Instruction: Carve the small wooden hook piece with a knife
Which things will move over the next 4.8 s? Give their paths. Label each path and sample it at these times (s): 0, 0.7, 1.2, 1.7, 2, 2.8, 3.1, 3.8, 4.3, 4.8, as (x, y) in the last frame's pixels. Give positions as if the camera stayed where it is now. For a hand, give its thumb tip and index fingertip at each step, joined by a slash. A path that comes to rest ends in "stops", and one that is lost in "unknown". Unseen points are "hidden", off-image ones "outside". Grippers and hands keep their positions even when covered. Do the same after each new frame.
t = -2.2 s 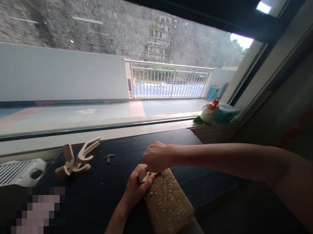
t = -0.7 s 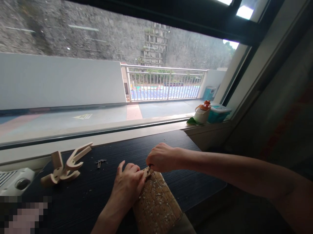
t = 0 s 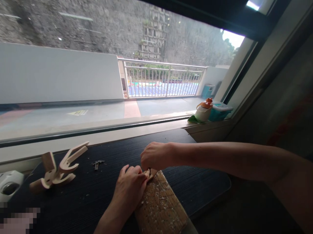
small wooden hook: (148, 175) (148, 176) (150, 174) (149, 174) (150, 172) (152, 173) (163, 168) stops
rough brown wooden block: (160, 205) (160, 205) (160, 205) (160, 205) (160, 205) (157, 207) (162, 202) (164, 192) (162, 191) (161, 195)
black-handled screwdriver-like tool: (150, 171) (150, 172) hidden hidden hidden (158, 167) (166, 162) (187, 160) (186, 159) (191, 149)
left hand: (145, 178)/(148, 181) (146, 178)/(148, 182) (145, 177)/(147, 182) (146, 177)/(150, 181) (145, 176)/(150, 180) (142, 177)/(146, 165) (145, 183)/(132, 162) (175, 207)/(176, 182) stops
right hand: (149, 166)/(152, 170) (152, 167)/(150, 168) (151, 167)/(152, 166) (153, 164)/(155, 170) (149, 165)/(152, 164) (162, 162)/(170, 164) (171, 156)/(176, 160) (184, 162)/(180, 161) (182, 162)/(180, 163) (190, 153)/(187, 155)

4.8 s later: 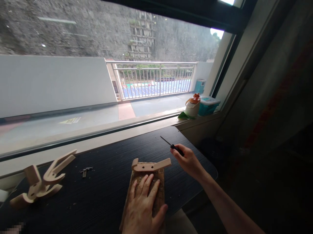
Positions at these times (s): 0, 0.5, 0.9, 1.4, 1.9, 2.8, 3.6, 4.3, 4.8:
small wooden hook: (149, 167) (151, 170) (150, 169) (144, 180) (142, 182) (135, 212) (133, 229) outside (124, 220)
rough brown wooden block: (146, 195) (143, 201) (143, 198) (156, 209) (156, 209) (162, 217) outside outside (143, 219)
black-handled screwdriver-like tool: (174, 147) (146, 201) (145, 204) (162, 169) (151, 171) hidden hidden hidden hidden
left hand: (160, 203)/(159, 181) (137, 172)/(138, 160) (137, 172)/(137, 163) (141, 185)/(138, 178) (141, 187)/(140, 181) outside/(128, 213) (137, 214)/(127, 191) (144, 201)/(146, 194) (125, 226)/(116, 199)
right hand: (172, 151)/(171, 153) (152, 205)/(146, 200) (149, 209)/(145, 204) (167, 168)/(164, 170) (155, 170)/(160, 171) (140, 191)/(142, 192) (132, 229)/(132, 227) outside outside

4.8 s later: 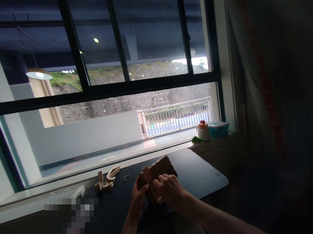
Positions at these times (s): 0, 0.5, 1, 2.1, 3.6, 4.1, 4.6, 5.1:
small wooden hook: (150, 180) (154, 181) (160, 186) (157, 182) (162, 189) stops
black-handled screwdriver-like tool: hidden hidden (164, 189) hidden (169, 195) (167, 190) stops
left hand: (150, 182)/(146, 174) (159, 187)/(154, 182) (162, 189)/(156, 181) (162, 189)/(155, 180) (162, 188)/(156, 180) stops
right hand: (157, 185)/(157, 186) (165, 194)/(162, 193) (167, 193)/(164, 194) (166, 194)/(163, 193) (174, 196)/(174, 202) (172, 196)/(171, 195) (175, 200)/(171, 195) (175, 198)/(169, 194)

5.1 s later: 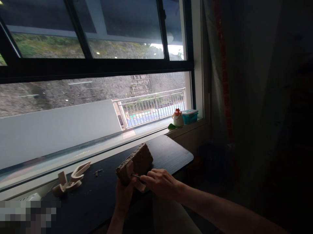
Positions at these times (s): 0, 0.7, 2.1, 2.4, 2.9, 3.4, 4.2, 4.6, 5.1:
black-handled screwdriver-like tool: (139, 177) (137, 176) (142, 175) (141, 175) (139, 174) (140, 177) (143, 174) (144, 172) (136, 177)
right hand: (147, 182)/(141, 180) (143, 181)/(141, 180) (145, 180)/(142, 172) (142, 179)/(141, 179) (141, 178)/(138, 172) (141, 178)/(138, 179) (137, 183)/(137, 182) (143, 174)/(142, 172) (140, 178)/(138, 178)

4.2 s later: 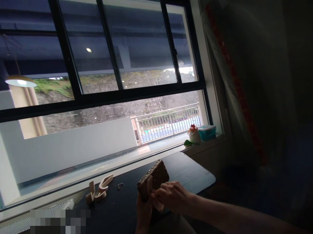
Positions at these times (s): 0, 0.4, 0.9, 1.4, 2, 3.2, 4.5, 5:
black-handled screwdriver-like tool: (163, 188) (164, 187) (157, 191) (159, 190) (161, 190) (156, 190) (161, 193) hidden
right hand: (159, 196)/(158, 196) (164, 188)/(162, 186) (161, 192)/(159, 193) (164, 196)/(158, 192) (163, 189)/(160, 187) (164, 193)/(161, 193) (164, 194)/(161, 192) (162, 196)/(156, 192)

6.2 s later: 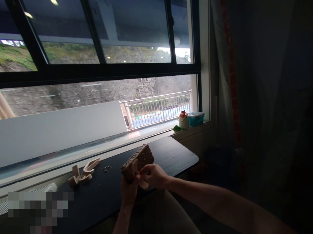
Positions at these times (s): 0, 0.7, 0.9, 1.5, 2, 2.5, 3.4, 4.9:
right hand: (142, 176)/(140, 176) (145, 180)/(140, 177) (144, 181)/(141, 181) (148, 175)/(146, 168) (147, 175)/(144, 175) (148, 181)/(142, 173) (147, 179)/(143, 170) (148, 170)/(146, 174)

